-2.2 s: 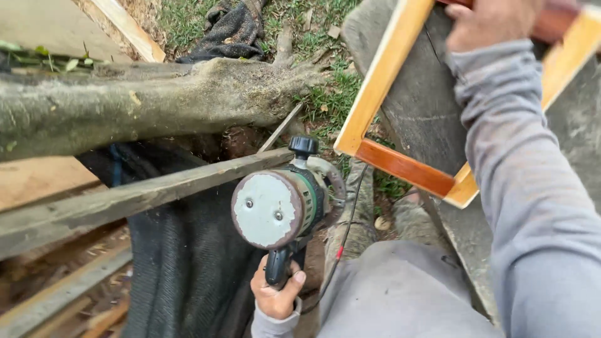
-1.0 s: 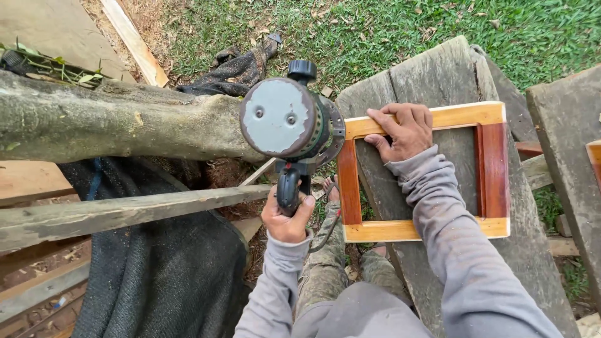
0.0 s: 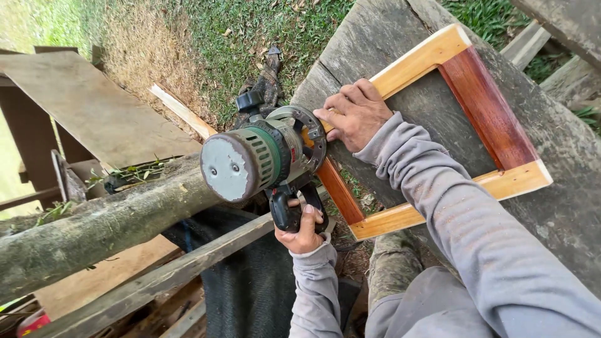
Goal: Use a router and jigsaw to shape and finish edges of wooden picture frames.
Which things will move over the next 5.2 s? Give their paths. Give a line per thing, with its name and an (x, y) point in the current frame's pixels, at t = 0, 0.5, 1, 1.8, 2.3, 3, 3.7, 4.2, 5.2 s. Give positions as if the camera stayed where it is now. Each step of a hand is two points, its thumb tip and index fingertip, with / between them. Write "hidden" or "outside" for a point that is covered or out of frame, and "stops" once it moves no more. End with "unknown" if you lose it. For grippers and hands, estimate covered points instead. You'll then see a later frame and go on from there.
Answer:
green and grey electric router: (266, 160) (262, 152) (264, 154) (266, 185) (271, 235) (287, 265) (415, 223) (544, 223) (587, 266)
yellow and dark red wooden frame: (424, 136) (432, 134) (433, 135) (410, 148) (396, 182) (433, 160) stops
left hand: (308, 208)/(296, 202) (307, 201)/(293, 194) (308, 204)/(296, 197) (296, 245)/(282, 229) (292, 287)/(282, 276) (299, 334)/(289, 318) outside/(415, 335) (528, 308)/(586, 316) (486, 271)/(510, 261)
right hand: (329, 140)/(318, 112) (332, 139)/(322, 111) (332, 140)/(324, 112) (341, 141)/(325, 112) (372, 161)/(366, 133) (481, 304)/(495, 287) outside outside (551, 325)/outside

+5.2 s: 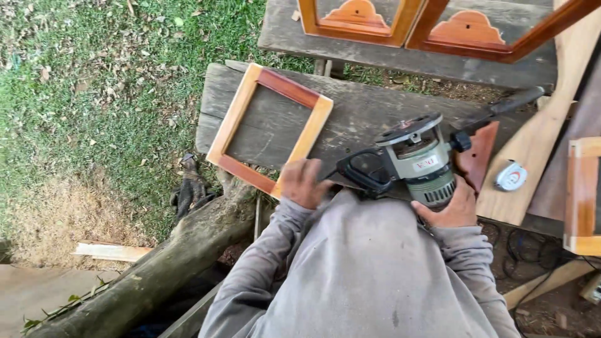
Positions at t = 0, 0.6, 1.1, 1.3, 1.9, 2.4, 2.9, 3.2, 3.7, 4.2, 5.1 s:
green and grey electric router: (418, 164) (420, 163) (340, 111) stops
yellow and dark red wooden frame: (270, 130) (269, 137) (276, 117) (328, 141) (484, 106) outside (565, 36) (590, 41) stops
yellow and orange wooden frame: (587, 195) (587, 195) (587, 195) (587, 195) (587, 195) (587, 195) (587, 195) (587, 195) outside outside (576, 158)
left hand: (332, 190)/(320, 173) (257, 173)/(264, 178) (230, 170)/(228, 173) (255, 159)/(248, 161) (362, 101)/(339, 86) (416, 160)/(408, 155) (412, 160)/(405, 158) (467, 163)/(454, 159) (522, 146)/(536, 122) (500, 122)/(529, 100) (308, 205)/(295, 181)
right hand: (414, 206)/(453, 175) (415, 207)/(462, 176) (448, 178)/(441, 149) (433, 179)/(415, 149) (527, 148)/(485, 141) (600, 85)/(568, 87) (533, 84)/(509, 83) (535, 105)/(509, 106) (559, 192)/(550, 203) (596, 266)/(578, 259) (555, 248)/(522, 233)

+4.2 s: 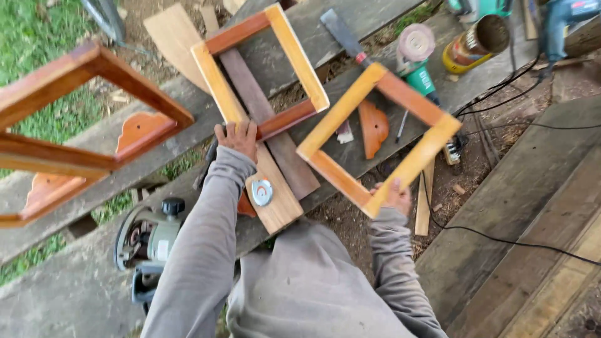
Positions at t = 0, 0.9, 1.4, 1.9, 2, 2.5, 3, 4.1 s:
green and grey electric router: (155, 242) (155, 242) (192, 238) (154, 258) (139, 284) outside outside outside
yellow and orange wooden frame: (378, 139) (247, 188) (186, 230) (172, 231) (150, 258) outside outside outside
left hand: (257, 148)/(254, 124) (185, 327)/(150, 327) (200, 277)/(201, 261) (172, 308)/(167, 290) (159, 330)/(152, 313) outside outside outside
right hand: (399, 179)/(393, 179) (343, 209)/(326, 211) (307, 226)/(299, 218) (287, 223)/(284, 212) (270, 224)/(267, 215) (156, 262)/(167, 254) (114, 331)/(105, 320) outside

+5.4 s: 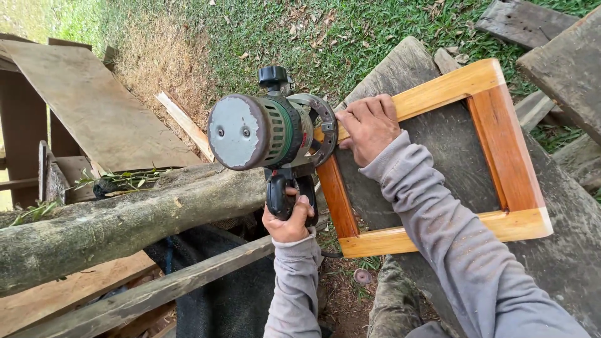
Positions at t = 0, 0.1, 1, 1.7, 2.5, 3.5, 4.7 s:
green and grey electric router: (272, 133) (273, 133) (277, 131) (272, 137) (272, 145) (280, 174) (289, 214)
yellow and orange wooden frame: (430, 164) (430, 164) (432, 168) (436, 164) (434, 161) (433, 154) (421, 156)
left hand: (303, 199)/(294, 192) (303, 199)/(294, 192) (305, 200)/(297, 191) (304, 205)/(296, 195) (308, 211)/(298, 201) (316, 237)/(308, 229) (323, 275)/(314, 267)
right hand: (343, 144)/(339, 113) (343, 144)/(340, 113) (345, 145)/(344, 114) (347, 142)/(341, 113) (349, 139)/(340, 112) (348, 133)/(340, 107) (348, 124)/(339, 102)

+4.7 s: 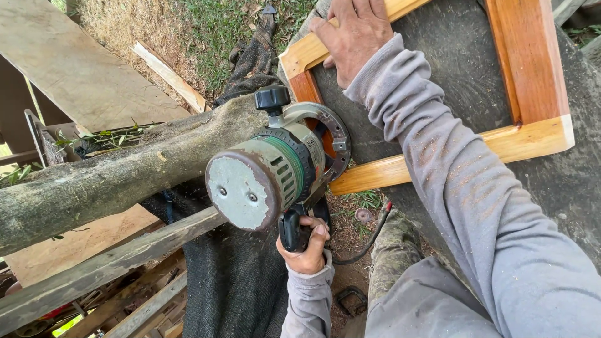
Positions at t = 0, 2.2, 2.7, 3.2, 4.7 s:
green and grey electric router: (277, 169) (290, 210) (290, 209) (297, 217) (296, 158)
yellow and orange wooden frame: (423, 84) hidden hidden (429, 73) (423, 74)
left hand: (320, 228)/(310, 222) (332, 258)/(321, 251) (331, 258)/(323, 252) (333, 268)/(325, 260) (333, 223)/(319, 213)

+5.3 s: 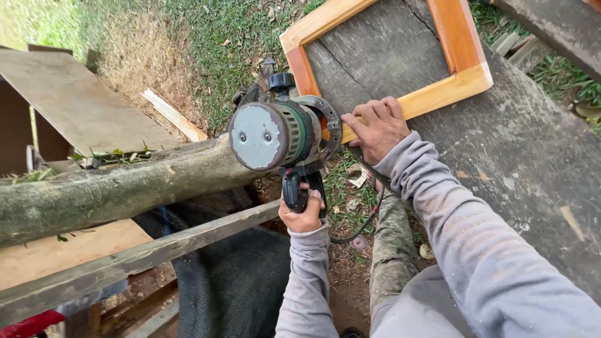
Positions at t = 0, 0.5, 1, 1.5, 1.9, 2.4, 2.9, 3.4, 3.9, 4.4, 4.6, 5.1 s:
green and grey electric router: (284, 136) (287, 141) (289, 152) (292, 160) (299, 164) (257, 179) (261, 132) (267, 108) (248, 87) (243, 75) (244, 73) (241, 68)
yellow and orange wooden frame: (385, 52) (390, 55) (391, 56) (391, 58) (398, 58) (390, 78) (368, 107) (373, 85) (379, 83) stops
left hand: (315, 192)/(305, 186) (321, 198)/(310, 189) (325, 207)/(314, 199) (327, 212)/(316, 204) (324, 224)/(311, 210) (288, 235)/(277, 225) (297, 185)/(284, 177) (305, 160)/(296, 156) (289, 138)/(279, 134) (284, 127)/(274, 124) stops
right hand: (354, 144)/(345, 116) (358, 140)/(351, 113) (359, 135)/(351, 110) (365, 131)/(349, 111) (365, 138)/(356, 113) (356, 168)/(363, 127) (362, 203)/(354, 173) (360, 191)/(354, 149) (363, 190)/(354, 152) stops

